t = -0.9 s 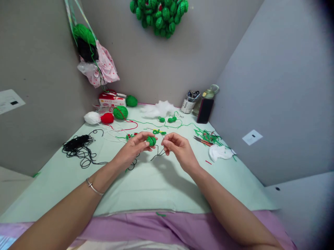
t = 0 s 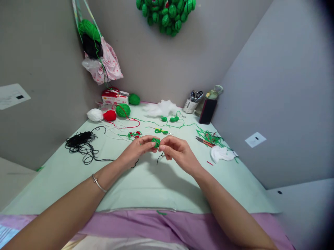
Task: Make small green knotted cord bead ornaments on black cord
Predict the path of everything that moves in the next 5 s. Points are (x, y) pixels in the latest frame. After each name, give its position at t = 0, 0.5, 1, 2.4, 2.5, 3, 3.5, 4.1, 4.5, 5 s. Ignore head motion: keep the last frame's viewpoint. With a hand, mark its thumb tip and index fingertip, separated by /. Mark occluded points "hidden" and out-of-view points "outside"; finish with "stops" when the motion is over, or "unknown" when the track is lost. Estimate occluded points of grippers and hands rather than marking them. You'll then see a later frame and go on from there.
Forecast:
black working cord: (160, 157) (162, 155) (163, 156) (183, 151) (185, 150) (165, 156) (183, 132) (163, 151) (161, 152) (159, 153)
thin metal needle: (160, 145) (160, 145) (159, 146) hidden hidden hidden (195, 118) (163, 142) (162, 144) (161, 146)

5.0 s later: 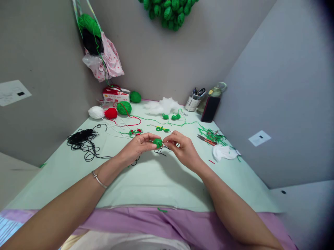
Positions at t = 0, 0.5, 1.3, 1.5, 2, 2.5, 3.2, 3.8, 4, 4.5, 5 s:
small green crocheted bead: (158, 143) (158, 144) (151, 140) (144, 134) (152, 138) (150, 136) (157, 143) (156, 139) stops
black working cord: (161, 151) (161, 152) (163, 143) (162, 145) (161, 150) (155, 170) stops
left hand: (158, 145)/(160, 139) (159, 147)/(159, 141) (153, 142)/(151, 138) (147, 137)/(144, 133) (153, 142)/(152, 137) (154, 141)/(150, 134) (160, 149)/(161, 138) (156, 145)/(159, 135) (156, 143)/(157, 136) (155, 143)/(156, 135) (158, 143)/(157, 136)
right hand: (166, 143)/(163, 144) (162, 143)/(164, 145) (199, 128)/(191, 129) unknown

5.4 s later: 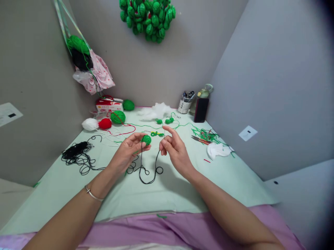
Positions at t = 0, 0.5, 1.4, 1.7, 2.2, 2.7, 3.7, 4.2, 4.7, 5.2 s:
small green crocheted bead: (147, 140) (147, 141) (148, 144) (148, 144) (149, 145) (148, 145) (148, 146) (145, 146) (149, 148) (151, 151)
black working cord: (151, 177) (151, 177) (150, 176) (150, 177) (149, 177) (149, 177) (151, 157) (179, 132) (171, 146) (159, 153)
thin metal needle: (162, 139) (153, 146) (149, 151) (149, 149) (151, 148) hidden hidden (200, 119) (178, 127) (157, 145)
left hand: (145, 142)/(145, 136) (147, 144)/(146, 139) (149, 146)/(145, 143) (150, 148)/(145, 143) (151, 149)/(147, 142) (150, 151)/(149, 143) (150, 151)/(151, 144) (147, 150)/(150, 145) (147, 146)/(151, 145) (150, 149)/(152, 149)
right hand: (164, 140)/(162, 129) (156, 148)/(155, 151) (151, 152)/(152, 154) (150, 153)/(152, 154) (151, 151)/(153, 152) (152, 147)/(154, 146) (163, 138)/(162, 141) (195, 120)/(197, 124) (183, 127)/(181, 127) (163, 145)/(161, 147)

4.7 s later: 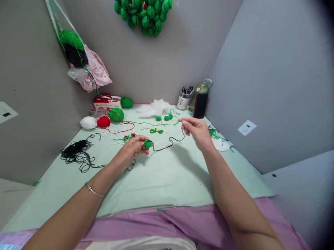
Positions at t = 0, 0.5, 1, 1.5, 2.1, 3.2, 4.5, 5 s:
small green crocheted bead: (148, 144) (150, 147) (144, 140) (150, 143) (149, 143) (105, 122) (142, 138) (147, 145)
black working cord: (170, 142) (158, 149) (165, 145) (158, 150) (159, 149) (155, 132) (150, 150) (157, 150)
thin metal needle: (177, 123) (156, 142) hidden hidden hidden (204, 120) (148, 143) (155, 138)
left hand: (145, 143)/(150, 142) (149, 145)/(151, 145) (142, 140)/(147, 137) (151, 148)/(149, 140) (152, 147)/(145, 141) (101, 122)/(100, 119) (144, 143)/(143, 135) (148, 148)/(150, 143)
right hand: (182, 122)/(179, 122) (162, 141)/(160, 143) (170, 134)/(164, 129) (155, 144)/(156, 146) (156, 144)/(155, 146) (205, 116)/(206, 117) (153, 144)/(152, 149) (161, 136)/(160, 140)

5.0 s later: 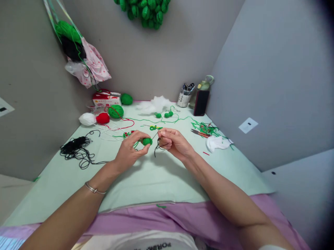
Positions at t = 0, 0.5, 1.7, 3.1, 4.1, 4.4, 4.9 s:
thin metal needle: (155, 135) (160, 143) (153, 143) (151, 143) (151, 142) (151, 142) (155, 144)
left hand: (148, 144)/(150, 140) (148, 143)/(147, 134) (149, 144)/(148, 137) (150, 144)/(147, 138) (149, 144)/(147, 138) (149, 144)/(146, 136) (151, 146)/(151, 138)
right hand: (161, 133)/(160, 137) (163, 144)/(162, 147) (157, 144)/(156, 147) (153, 143)/(153, 146) (151, 143)/(153, 146) (153, 143)/(151, 144) (159, 144)/(154, 145)

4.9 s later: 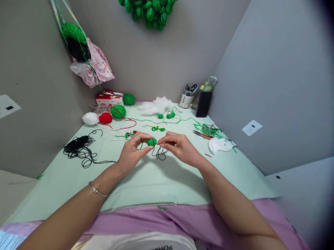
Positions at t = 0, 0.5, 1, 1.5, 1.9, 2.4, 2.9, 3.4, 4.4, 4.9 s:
small green crocheted bead: (152, 142) (150, 141) (150, 141) (149, 139) (149, 139) (150, 139) (149, 139) (152, 144) (150, 149) (148, 144)
black working cord: (160, 153) (160, 155) (159, 154) (160, 154) (160, 154) (159, 154) (158, 155) (157, 154) (163, 146) (163, 152)
left hand: (153, 147)/(153, 139) (152, 145)/(150, 139) (152, 146)/(151, 140) (150, 143)/(148, 136) (151, 144)/(149, 137) (152, 144)/(148, 137) (152, 144)/(150, 137) (154, 149)/(155, 141) (150, 155)/(152, 148) (149, 149)/(151, 143)
right hand: (161, 145)/(156, 146) (155, 145)/(156, 147) (153, 143)/(157, 147) (159, 144)/(155, 145) (158, 145)/(155, 147) (155, 144)/(155, 147) (155, 146)/(157, 144) (158, 142)/(158, 145) (212, 92)/(219, 101) (159, 145)/(157, 152)

